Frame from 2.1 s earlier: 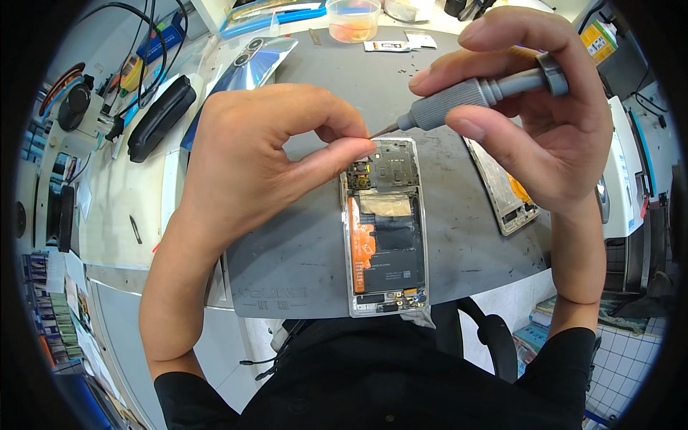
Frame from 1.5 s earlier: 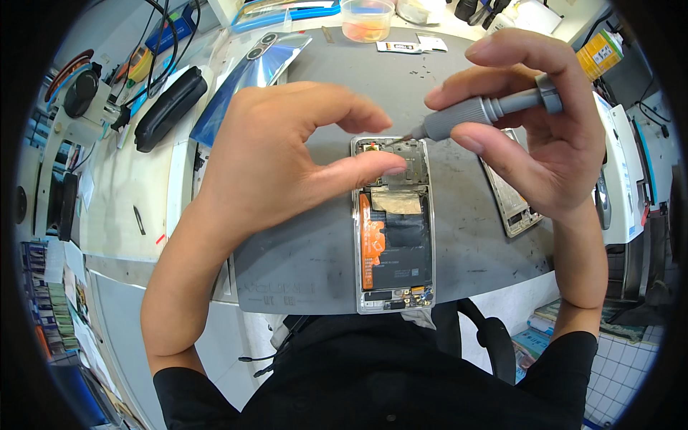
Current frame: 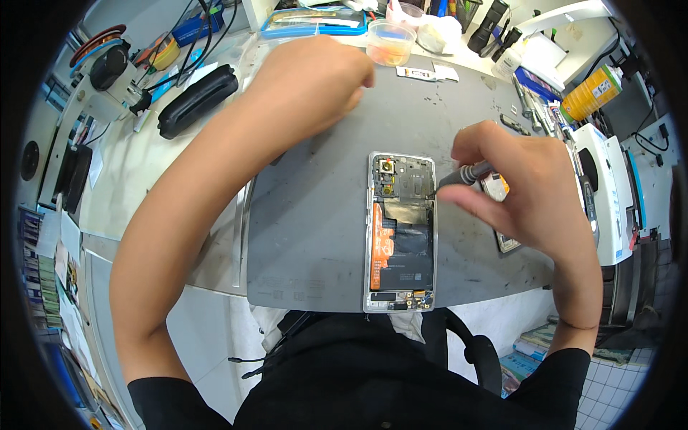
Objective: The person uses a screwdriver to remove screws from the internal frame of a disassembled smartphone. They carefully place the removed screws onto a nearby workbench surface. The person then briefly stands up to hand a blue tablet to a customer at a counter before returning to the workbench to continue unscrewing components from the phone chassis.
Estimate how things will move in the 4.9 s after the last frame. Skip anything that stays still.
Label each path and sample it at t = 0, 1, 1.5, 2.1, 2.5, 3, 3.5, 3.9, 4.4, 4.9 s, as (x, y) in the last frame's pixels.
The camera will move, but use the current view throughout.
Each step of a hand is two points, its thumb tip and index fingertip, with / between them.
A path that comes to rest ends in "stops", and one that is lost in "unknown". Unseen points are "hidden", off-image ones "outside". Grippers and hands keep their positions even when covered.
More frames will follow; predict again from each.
gray precision screwdriver: (469, 174) (511, 159) (498, 165) (509, 134) (500, 128) (501, 133) (465, 156) (449, 167) (424, 171) (426, 172)
left hand: (351, 90)/(355, 78) (434, 83)/(431, 80) (438, 47)/(407, 37) (375, 140)/(378, 132) (383, 147)/(385, 139) (383, 152)/(383, 143) (382, 134)/(387, 96) (368, 120)/(373, 107) (352, 106)/(362, 96) (355, 160)/(360, 150)
right hand: (458, 184)/(465, 153) (489, 172)/(500, 99) (484, 179)/(480, 129) (486, 159)/(534, 63) (468, 148)/(527, 66) (493, 142)/(520, 58) (446, 174)/(448, 101) (432, 189)/(426, 130) (431, 193)/(408, 153) (419, 204)/(421, 145)

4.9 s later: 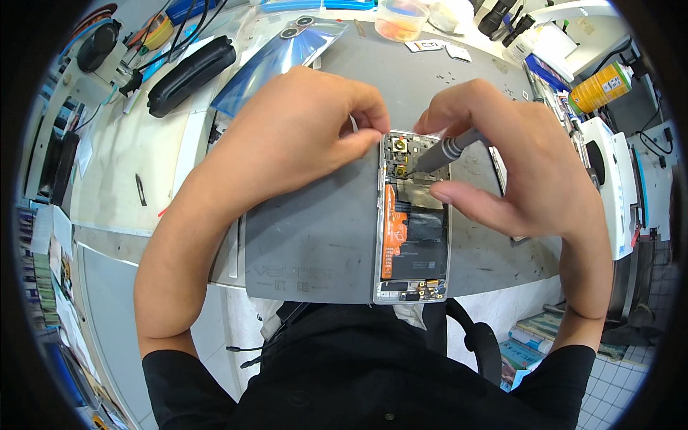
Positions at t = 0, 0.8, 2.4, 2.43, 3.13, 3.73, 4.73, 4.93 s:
gray precision screwdriver: (445, 152) (490, 122) (518, 63) (520, 65) (533, 67) (531, 82) (492, 117) (464, 130)
left hand: (364, 137)/(369, 126) (365, 180)/(363, 155) (400, 101)/(401, 94) (413, 90)/(414, 83) (441, 65)/(432, 60) (422, 83)/(408, 75) (409, 154)/(391, 137) (397, 168)/(378, 165)
right hand: (435, 186)/(441, 122) (463, 145)/(466, 74) (504, 63)/(513, 37) (506, 63)/(516, 37) (524, 63)/(536, 35) (519, 83)/(542, 37) (478, 132)/(483, 66) (451, 147)/(443, 83)

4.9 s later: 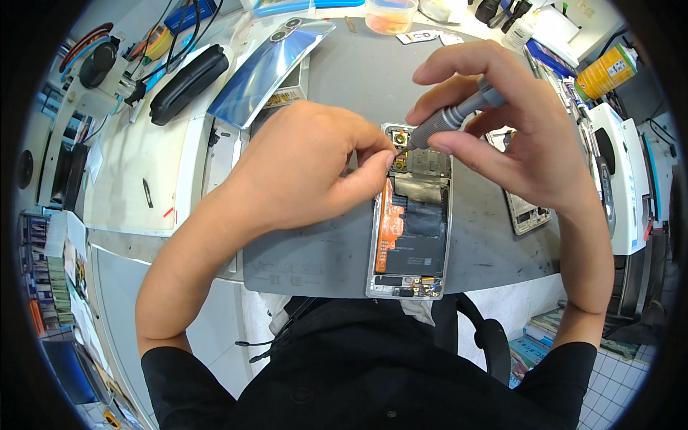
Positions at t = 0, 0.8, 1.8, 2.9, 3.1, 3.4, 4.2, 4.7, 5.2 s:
gray precision screwdriver: (449, 119) (422, 132) (406, 146) (499, 54) (509, 52) (514, 51) (502, 63) (495, 77) (488, 91)
opened smartphone with battery: (412, 212) (412, 212) (412, 220) (430, 209) stops
left hand: (387, 162)/(370, 159) (358, 149)/(355, 153) (352, 253)/(325, 215) (431, 59)/(432, 52) (426, 57)/(426, 53) (430, 56)/(424, 54) (401, 105)/(392, 97) (412, 115)/(393, 103) (412, 121)/(407, 118)
right hand: (439, 138)/(422, 72) (434, 162)/(413, 108) (398, 168)/(391, 124) (487, 53)/(492, 30) (497, 50)/(504, 28) (500, 47)/(510, 25) (482, 72)/(493, 10) (485, 86)/(485, 10) (474, 105)/(466, 43)

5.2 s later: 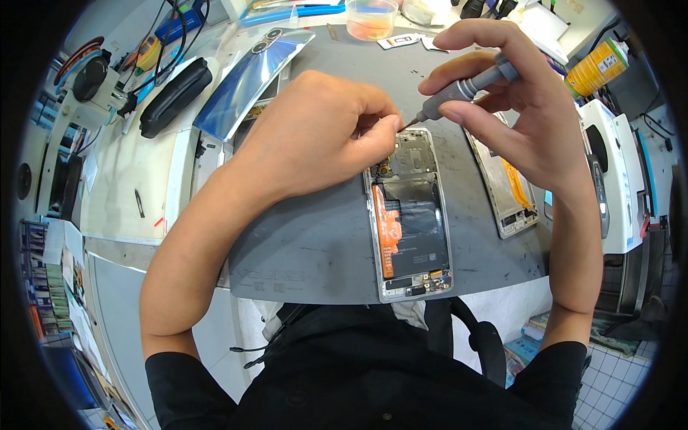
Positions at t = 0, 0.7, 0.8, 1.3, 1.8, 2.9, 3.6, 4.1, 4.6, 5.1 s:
gray precision screwdriver: (462, 92) (438, 108) (433, 113) (433, 105) (435, 110) (436, 98) (481, 62) stops
left hand: (388, 127)/(385, 124) (379, 131)/(397, 128) (376, 128)/(391, 125) (348, 115)/(370, 100) (347, 121)/(376, 107) (345, 123)/(374, 108) (386, 74)/(391, 67) (398, 66)/(390, 63) (402, 66)/(395, 63) (398, 54)/(393, 47)
right hand: (449, 108)/(437, 44) (439, 122)/(407, 77) (435, 131)/(401, 87) (431, 126)/(425, 79) (433, 129)/(427, 79) (415, 108)/(420, 72) (467, 60)/(474, 36) (468, 66)/(474, 39) stops

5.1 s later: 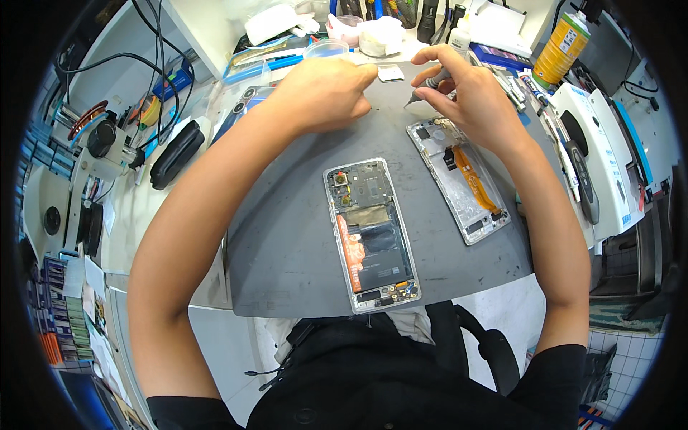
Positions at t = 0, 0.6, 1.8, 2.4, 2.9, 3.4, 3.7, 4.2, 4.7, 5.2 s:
gray precision screwdriver: (430, 85) (430, 85) (429, 142) (416, 148) (404, 144) (403, 134) (369, 117) (366, 128) (355, 159) (346, 169)
left hand: (356, 92)/(352, 86) (320, 122)/(322, 119) (315, 164)/(312, 159) (313, 164)/(311, 160) (314, 164)/(309, 159) (319, 161)/(314, 156) (332, 165)/(326, 159) (333, 171)/(324, 165) (320, 197)/(334, 189) (307, 180)/(319, 175)
right hand: (419, 90)/(417, 61) (417, 93)/(412, 62) (420, 156)/(410, 116) (424, 160)/(394, 130) (406, 172)/(392, 131) (400, 139)/(378, 110) (367, 127)/(345, 78) (368, 140)/(337, 99) (356, 171)/(329, 140) (364, 188)/(329, 155)

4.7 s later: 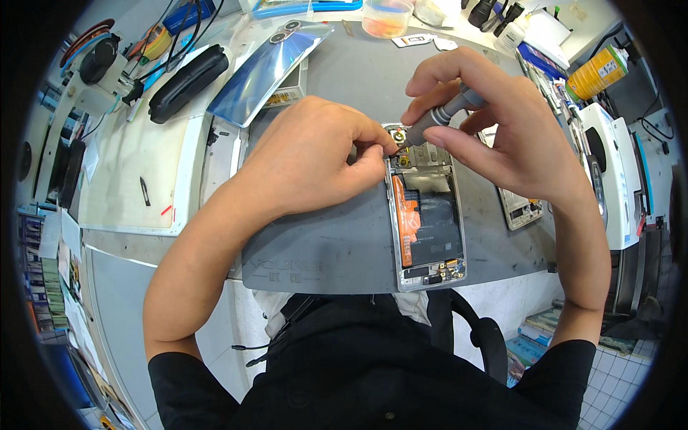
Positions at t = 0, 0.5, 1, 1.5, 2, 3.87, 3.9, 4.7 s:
gray precision screwdriver: (437, 117) (417, 126) (421, 121) (502, 73) (482, 83) (494, 79) (493, 80) (442, 101)
left hand: (370, 153)/(380, 148) (357, 131)/(366, 129) (356, 130)/(361, 127) (359, 89)/(362, 82) (404, 66)/(403, 59) (411, 109)/(395, 98) (411, 112)/(396, 102) (409, 88)/(387, 120)
right hand: (431, 131)/(416, 89) (429, 152)/(403, 105) (420, 136)/(416, 101) (492, 79)/(486, 42) (471, 91)/(465, 55) (473, 93)/(482, 27) (472, 93)/(480, 28) (438, 114)/(418, 68)

